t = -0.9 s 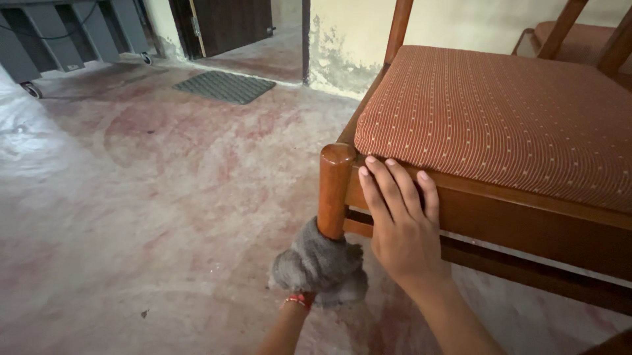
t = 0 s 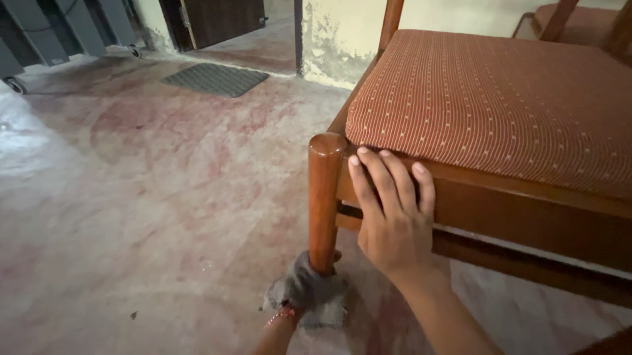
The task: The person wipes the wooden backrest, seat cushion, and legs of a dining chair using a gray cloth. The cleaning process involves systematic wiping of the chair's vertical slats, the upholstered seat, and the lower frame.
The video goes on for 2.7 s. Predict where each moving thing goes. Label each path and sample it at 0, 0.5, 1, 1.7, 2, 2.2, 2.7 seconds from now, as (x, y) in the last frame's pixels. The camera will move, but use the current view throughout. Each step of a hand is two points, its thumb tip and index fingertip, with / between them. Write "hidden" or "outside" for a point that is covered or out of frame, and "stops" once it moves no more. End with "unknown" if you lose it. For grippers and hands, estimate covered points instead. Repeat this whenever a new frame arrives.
gray fluffy cloth: (310, 291) (317, 256) (305, 296) (309, 284) (310, 253) (303, 261) (368, 294)
left hand: (344, 279)/(334, 258) (346, 232)/(326, 224) (339, 272)/(331, 263) (333, 252)/(324, 244) (330, 235)/(323, 224) (335, 242)/(329, 228) (403, 271)/(402, 248)
right hand: (371, 196)/(356, 159) (373, 201)/(356, 160) (368, 198)/(357, 160) (369, 200)/(355, 161) (373, 207)/(356, 158) (382, 218)/(364, 161) (454, 242)/(456, 201)

